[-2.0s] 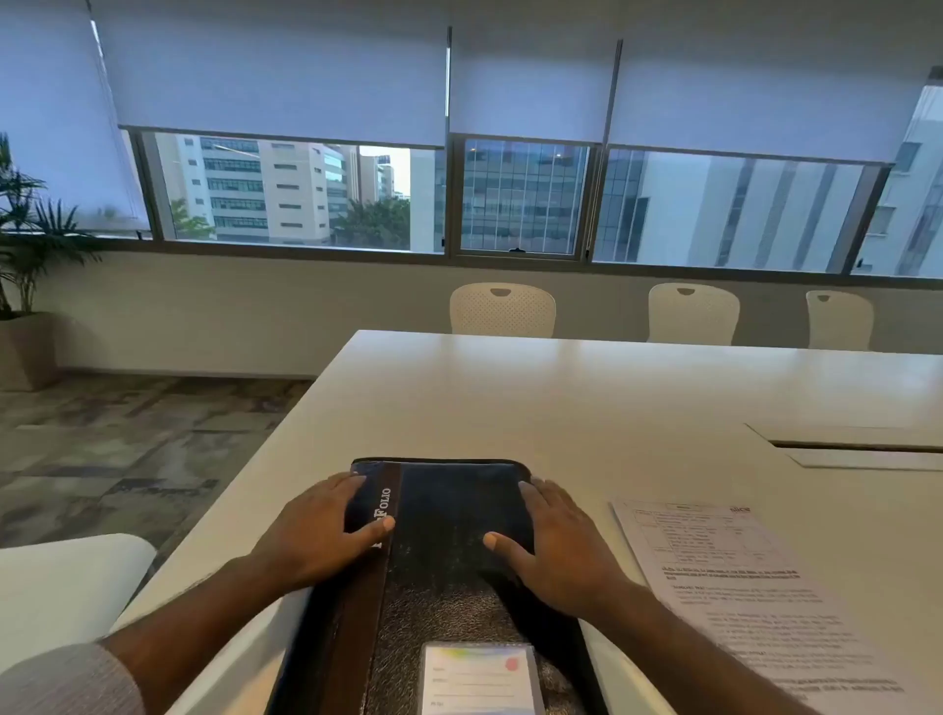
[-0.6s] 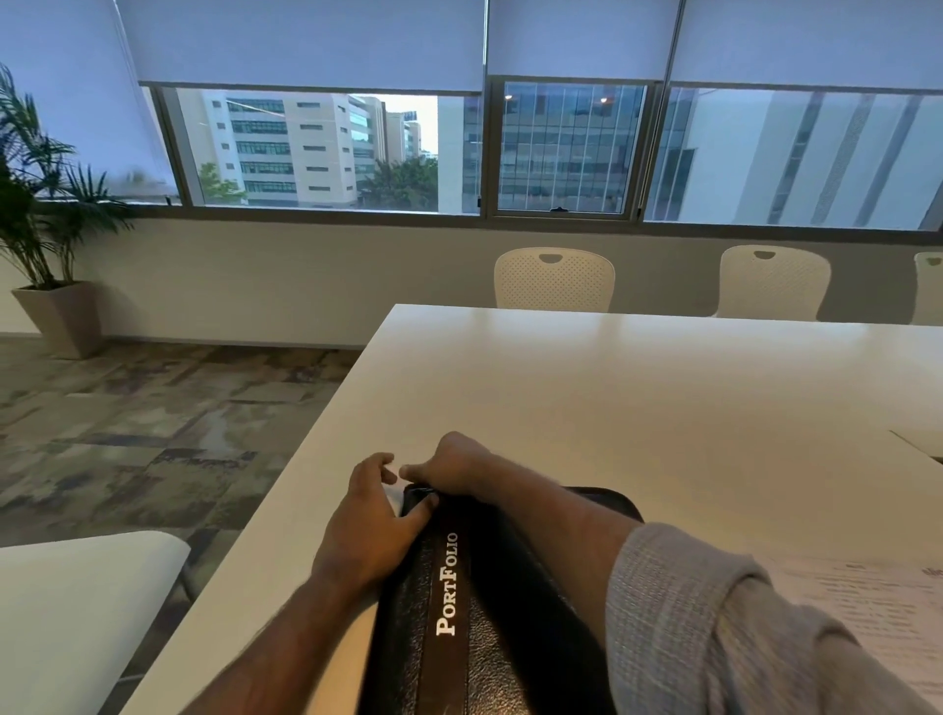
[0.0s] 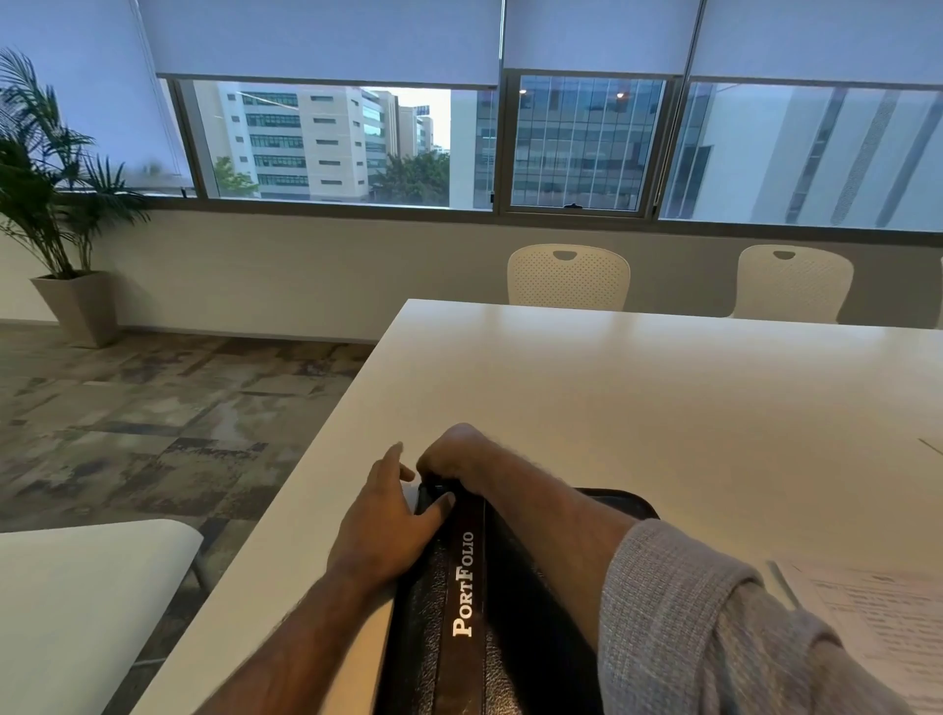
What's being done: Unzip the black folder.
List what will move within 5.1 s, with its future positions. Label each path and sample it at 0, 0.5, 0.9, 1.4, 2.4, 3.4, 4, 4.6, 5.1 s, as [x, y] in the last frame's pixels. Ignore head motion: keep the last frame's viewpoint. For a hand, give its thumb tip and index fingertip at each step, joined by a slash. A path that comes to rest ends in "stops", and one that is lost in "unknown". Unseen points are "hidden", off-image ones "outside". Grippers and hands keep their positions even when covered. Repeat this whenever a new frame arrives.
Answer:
left hand: [450, 491]/[399, 436] [447, 488]/[435, 473] [449, 490]/[435, 475] [450, 490]/[432, 474] [456, 494]/[434, 474] [460, 495]/[425, 495] [457, 494]/[429, 477] [458, 495]/[435, 477] [429, 479]/[429, 484]
right hand: [429, 473]/[439, 472] [450, 473]/[455, 472] [446, 475]/[455, 472] [441, 474]/[446, 471] [449, 469]/[457, 468] [454, 475]/[457, 476] [444, 476]/[450, 474] [448, 478]/[457, 473] [436, 473]/[435, 479]

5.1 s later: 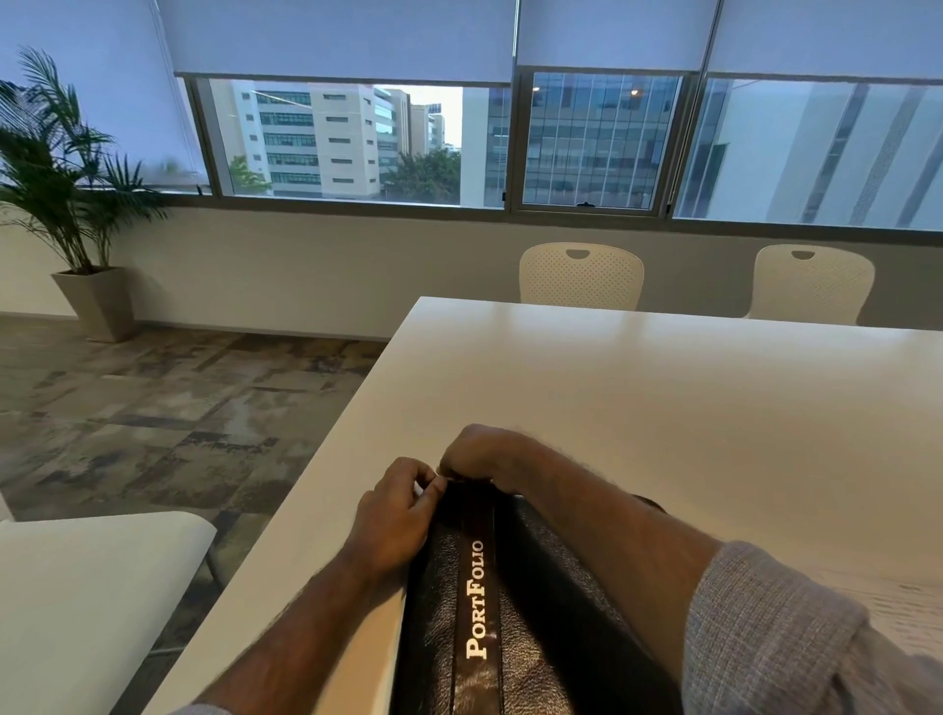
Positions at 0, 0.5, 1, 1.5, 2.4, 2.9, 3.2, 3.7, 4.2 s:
black zippered portfolio folder: [542, 638] [547, 647] [549, 645] [569, 646] [577, 649] [573, 647] [575, 646] [580, 688] [585, 710]
left hand: [443, 477]/[443, 481] [440, 479]/[445, 490] [443, 476]/[444, 492] [451, 479]/[449, 490] [465, 494]/[449, 495] [465, 494]/[459, 494] [465, 493]/[452, 494] [463, 491]/[444, 492] [464, 490]/[441, 479]
right hand: [449, 470]/[448, 477] [455, 479]/[459, 479] [477, 478]/[485, 473] [575, 484]/[587, 484] [691, 533]/[698, 546] [684, 542]/[682, 548] [710, 565]/[704, 580] [765, 666]/[742, 660] outside

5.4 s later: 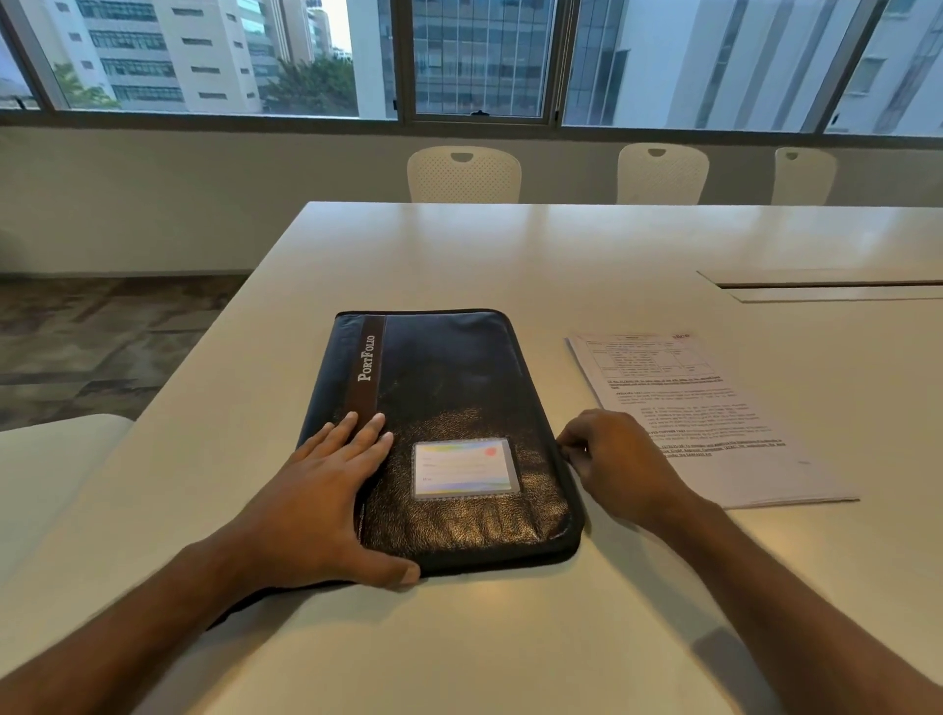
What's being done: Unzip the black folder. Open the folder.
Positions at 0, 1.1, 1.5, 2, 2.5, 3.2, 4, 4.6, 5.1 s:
left hand: [421, 573]/[398, 415] [399, 446]/[382, 401] [383, 479]/[324, 411] [401, 487]/[350, 439] [341, 491]/[315, 453] [330, 604]/[308, 602] [242, 611]/[225, 637] [412, 565]/[322, 448] [441, 575]/[347, 443]
right hand: [562, 443]/[552, 448] [510, 561]/[509, 573] [459, 563]/[458, 577] [372, 570]/[369, 572] [327, 547]/[348, 569] [383, 443]/[405, 395] [382, 447]/[404, 394] [444, 466]/[481, 405] [529, 468]/[548, 426]

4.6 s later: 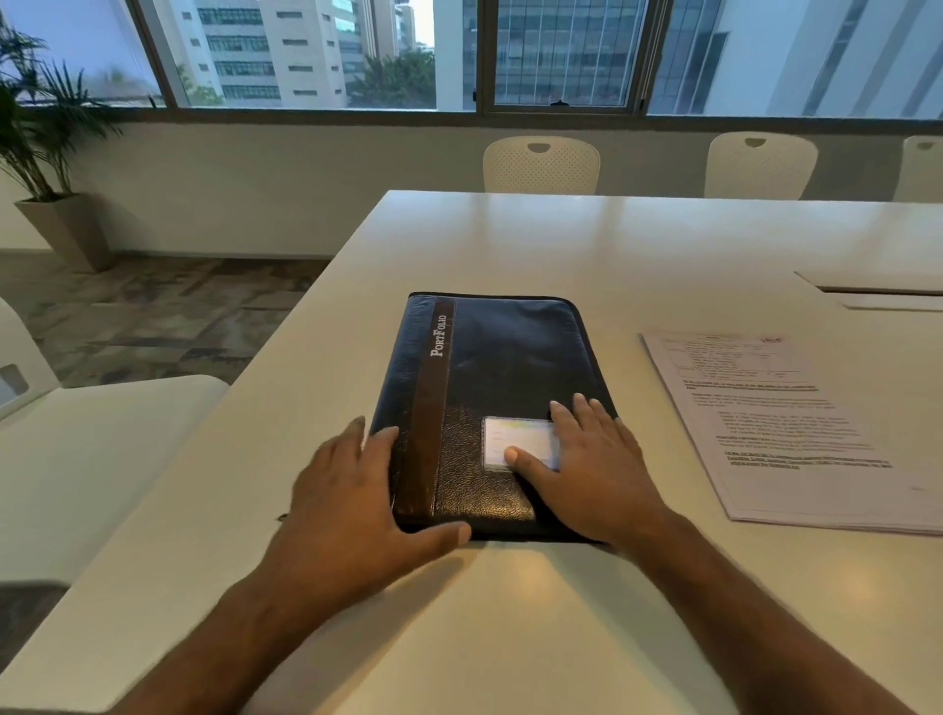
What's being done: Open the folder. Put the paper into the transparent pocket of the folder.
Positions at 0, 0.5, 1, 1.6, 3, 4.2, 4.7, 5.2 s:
black zippered portfolio folder: [498, 401] [499, 400] [511, 395] [463, 416] [390, 414] [388, 403] stops
printed white paper: [771, 416] [771, 416] [771, 416] [771, 416] [771, 416] [771, 416] [785, 417] [790, 418]
left hand: [478, 531]/[398, 415] [504, 545]/[420, 413] [482, 484]/[446, 421] [396, 459]/[392, 505] [341, 500]/[284, 574] [675, 400]/[657, 395] [729, 416]/[710, 391] [749, 404]/[724, 396]
right hand: [510, 444]/[550, 391] [597, 456]/[618, 417] [678, 315]/[683, 285] [563, 420]/[575, 387] [552, 497]/[541, 448] [788, 426]/[778, 406] [793, 449]/[786, 446] [794, 444]/[786, 442]

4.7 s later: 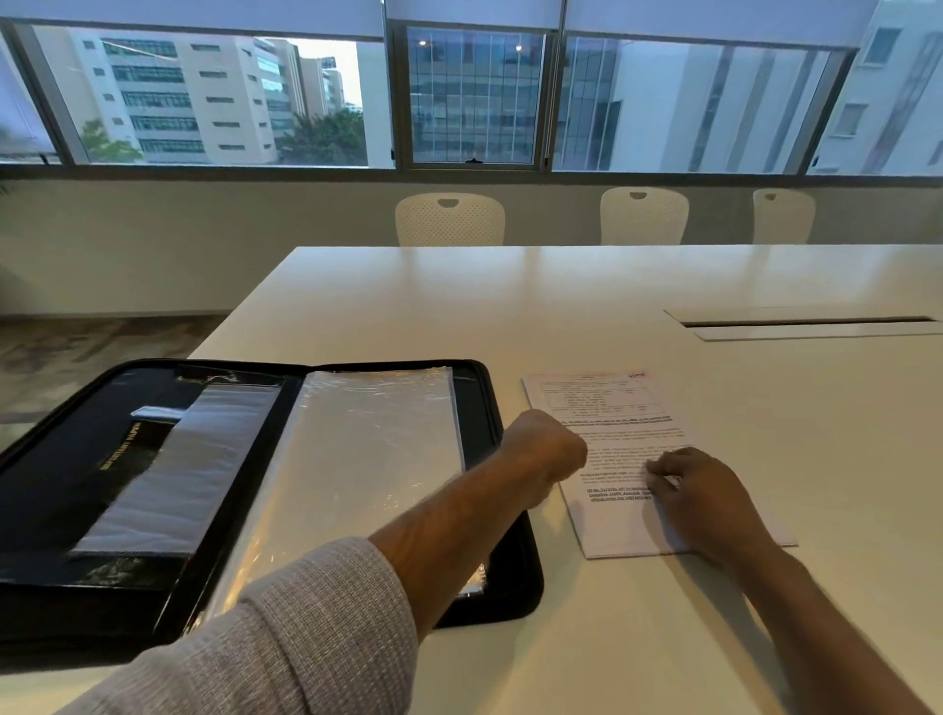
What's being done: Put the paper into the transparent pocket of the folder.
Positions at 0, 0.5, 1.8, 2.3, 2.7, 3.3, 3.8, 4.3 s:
printed white paper: [631, 453] [638, 452] [649, 436] [545, 390] [435, 365] [364, 299] [360, 290] [353, 302]
left hand: [579, 458]/[565, 434] [596, 444]/[581, 437] [593, 456]/[583, 436] [489, 416]/[490, 391] [392, 388]/[398, 376] [352, 284]/[370, 283] [359, 266]/[379, 272] [332, 311]/[339, 284]
right hand: [649, 479]/[645, 476] [648, 475]/[643, 473] [639, 469]/[649, 437] [591, 405]/[582, 402] [495, 362]/[494, 349] [406, 311]/[401, 319] [393, 287]/[394, 298] [413, 339]/[416, 333]

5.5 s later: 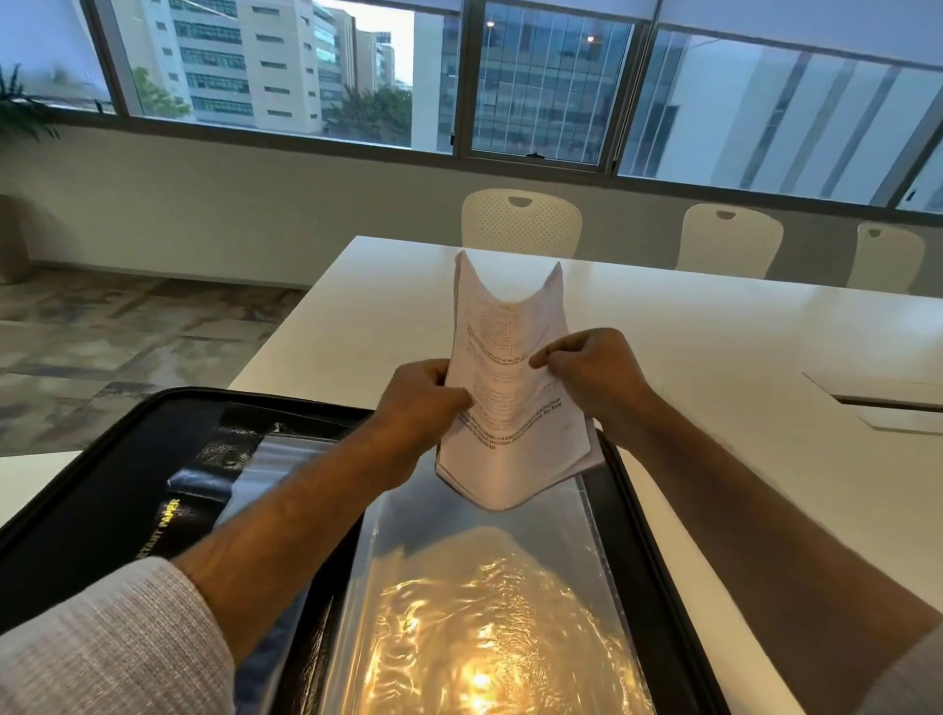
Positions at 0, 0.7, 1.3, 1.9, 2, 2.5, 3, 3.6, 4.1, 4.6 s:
printed white paper: [511, 386] [540, 378] [580, 315] [557, 303] [534, 322] [501, 394] [497, 446] [492, 455] [495, 450] [471, 446]
left hand: [478, 396]/[490, 377] [539, 360]/[523, 362] [437, 436]/[433, 437] [433, 419]/[438, 414] [434, 415]/[438, 412] [442, 410]/[436, 413] [440, 375]/[431, 371] [541, 400]/[512, 395] [497, 388]/[467, 391] [415, 391]/[396, 411]
right hand: [539, 356]/[532, 362] [547, 347]/[550, 360] [587, 326]/[589, 322] [549, 332]/[550, 326] [540, 341]/[538, 337] [525, 374]/[520, 384] [512, 371]/[517, 424] [528, 418]/[516, 444] [523, 428]/[528, 446] [524, 424]/[525, 442]

